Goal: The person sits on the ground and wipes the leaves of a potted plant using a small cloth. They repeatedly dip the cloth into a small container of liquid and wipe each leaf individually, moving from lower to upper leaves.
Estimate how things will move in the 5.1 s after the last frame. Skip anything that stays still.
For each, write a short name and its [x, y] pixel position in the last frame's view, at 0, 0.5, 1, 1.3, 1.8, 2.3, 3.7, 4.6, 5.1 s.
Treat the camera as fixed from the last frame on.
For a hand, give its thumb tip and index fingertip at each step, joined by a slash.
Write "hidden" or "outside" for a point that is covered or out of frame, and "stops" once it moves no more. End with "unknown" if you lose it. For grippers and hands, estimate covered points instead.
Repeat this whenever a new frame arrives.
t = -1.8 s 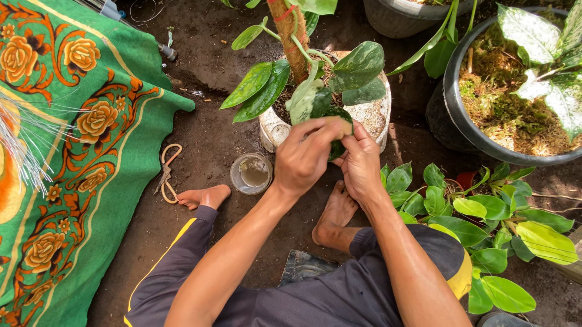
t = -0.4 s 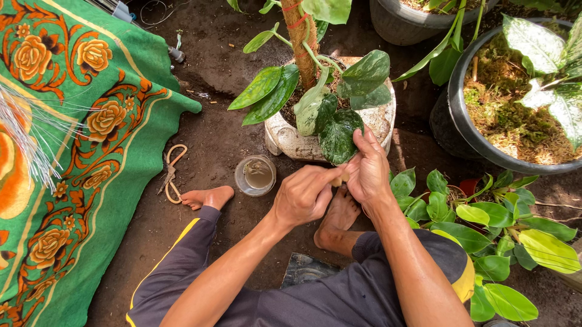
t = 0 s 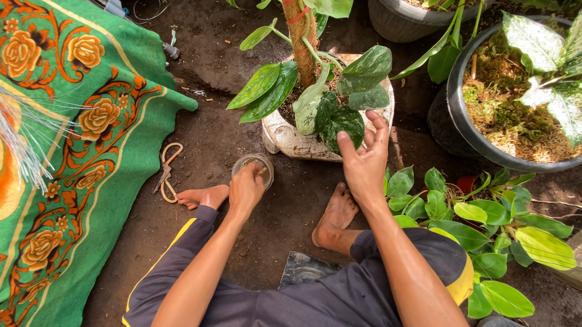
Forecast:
small tan sponge cloth: [261, 170] [259, 169] [260, 172] [302, 166] hidden hidden hidden [340, 109] [293, 146]
left hand: [258, 170]/[261, 161] [259, 173]/[263, 164] [259, 171]/[257, 164] [300, 168]/[296, 159] [338, 144]/[337, 131] [330, 149]/[329, 135] [329, 111]/[323, 104] [344, 113]/[337, 107] [355, 109]/[350, 102]
right hand: [340, 133]/[368, 109] [325, 149]/[355, 125] [340, 139]/[351, 119] [329, 143]/[342, 124] [335, 148]/[343, 125] [349, 162]/[340, 120] [342, 97]/[342, 87] [349, 93]/[349, 87] [356, 88]/[356, 85]

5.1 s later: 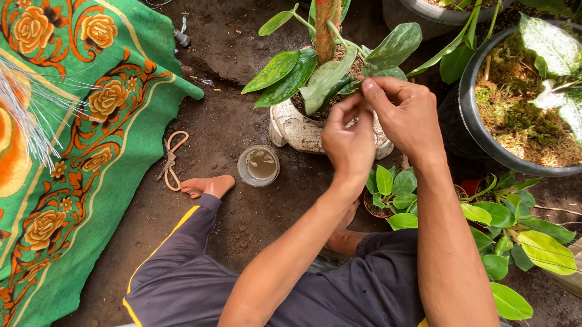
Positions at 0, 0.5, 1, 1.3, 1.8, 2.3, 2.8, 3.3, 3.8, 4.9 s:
small tan sponge cloth: [300, 140] [265, 165] [272, 160] [343, 105] [350, 95] [357, 85] [359, 88] [352, 106] [346, 121] [361, 135]
left hand: [366, 105]/[362, 98] [262, 164]/[265, 156] [271, 163]/[271, 155] [346, 112]/[335, 103] [355, 105]/[351, 100] [362, 96]/[353, 90] [350, 99]/[342, 89] [350, 101]/[341, 99] [340, 122]/[330, 122] [355, 145]/[351, 136]
right hand: [370, 84]/[369, 81] [368, 84]/[369, 83] [370, 85]/[370, 87] [367, 84]/[370, 85] [366, 83]/[369, 84] [370, 81]/[367, 81] [365, 106]/[362, 86] [361, 94]/[356, 80] [365, 92]/[360, 81] [368, 92]/[362, 85]

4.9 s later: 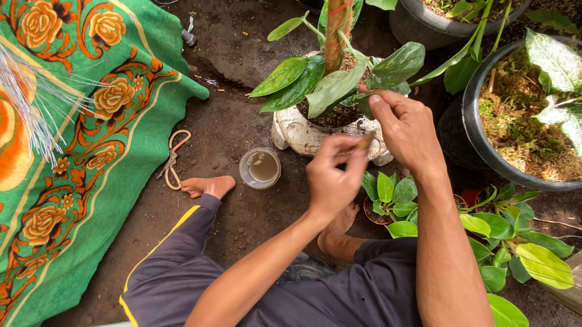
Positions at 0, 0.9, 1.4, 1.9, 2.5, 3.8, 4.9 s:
small tan sponge cloth: [366, 143] [267, 165] hidden hidden [349, 108] [367, 99] [353, 127]
left hand: [360, 152]/[355, 143] [266, 166]/[266, 159] [360, 107]/[355, 106] [361, 112]/[356, 107] [347, 124]/[337, 118] [357, 117]/[339, 117] [358, 129]/[347, 131]

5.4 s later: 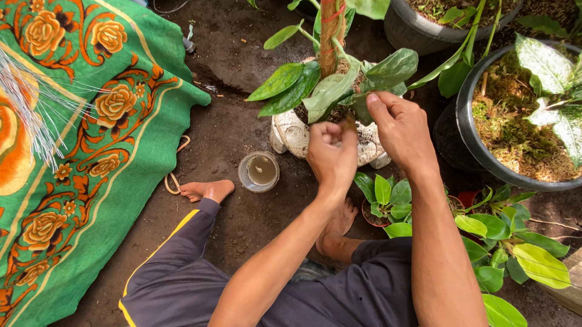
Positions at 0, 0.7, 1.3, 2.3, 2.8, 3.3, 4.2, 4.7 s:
left hand: [351, 123]/[340, 129] [383, 146]/[374, 143] [266, 171]/[267, 162] [349, 136]/[361, 127] [341, 172]/[356, 163] [332, 163]/[346, 156] [291, 109]/[290, 101] [306, 76]/[310, 64]
right hand: [372, 97]/[369, 99] [370, 98]/[369, 100] [373, 129]/[373, 135] [355, 142]/[352, 132] [377, 134]/[365, 138] [377, 134]/[366, 129] [361, 123]/[358, 121] [341, 137]/[342, 132]

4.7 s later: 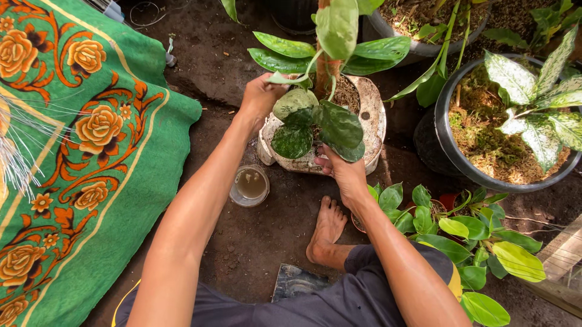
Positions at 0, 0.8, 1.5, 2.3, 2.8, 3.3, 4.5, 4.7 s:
small tan sponge cloth: hidden hidden [253, 177] [314, 150] [323, 146] [331, 142] [342, 144] [340, 171]
left hand: [289, 88]/[292, 76] [256, 180]/[260, 176] [250, 180]/[248, 170] [300, 162]/[313, 154] [314, 142]/[319, 135] [318, 144]/[321, 140] [327, 156]/[333, 149] [325, 176]/[335, 172]
right hand: [326, 147]/[326, 141] [345, 156]/[345, 138] [334, 156]/[339, 147] [327, 164]/[326, 150] [325, 161]/[324, 145] [322, 162]/[324, 146] [354, 158]/[336, 141] [352, 152]/[335, 154]

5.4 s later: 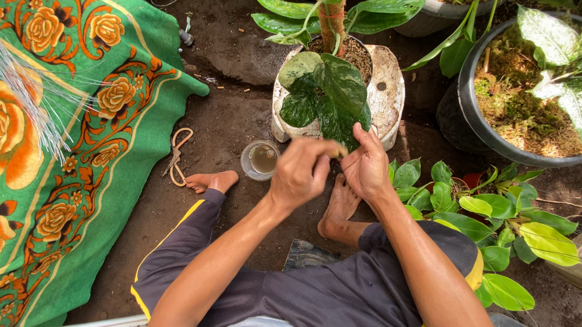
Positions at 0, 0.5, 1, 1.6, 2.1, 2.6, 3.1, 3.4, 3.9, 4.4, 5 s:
small tan sponge cloth: [338, 150] [340, 145] [334, 140] [324, 107] [367, 120] [342, 154] [268, 158] [275, 146] [293, 116] [329, 122] [328, 101]
left hand: [328, 150]/[333, 140] [325, 151]/[329, 143] [323, 142]/[329, 134] [322, 114]/[312, 102] [354, 125]/[359, 108] [333, 154]/[344, 152] [265, 155]/[271, 154] [270, 158]/[274, 158] [290, 125]/[283, 115] [317, 130]/[320, 125] [316, 111]/[317, 102]
right hand: [360, 126]/[352, 121] [361, 125]/[354, 120] [363, 123]/[353, 111] [350, 126]/[348, 101] [377, 133]/[354, 114] [359, 134]/[358, 101] [354, 132]/[357, 102] [355, 135]/[358, 106] [347, 136]/[347, 109] [359, 128]/[353, 113] [363, 125]/[349, 111]

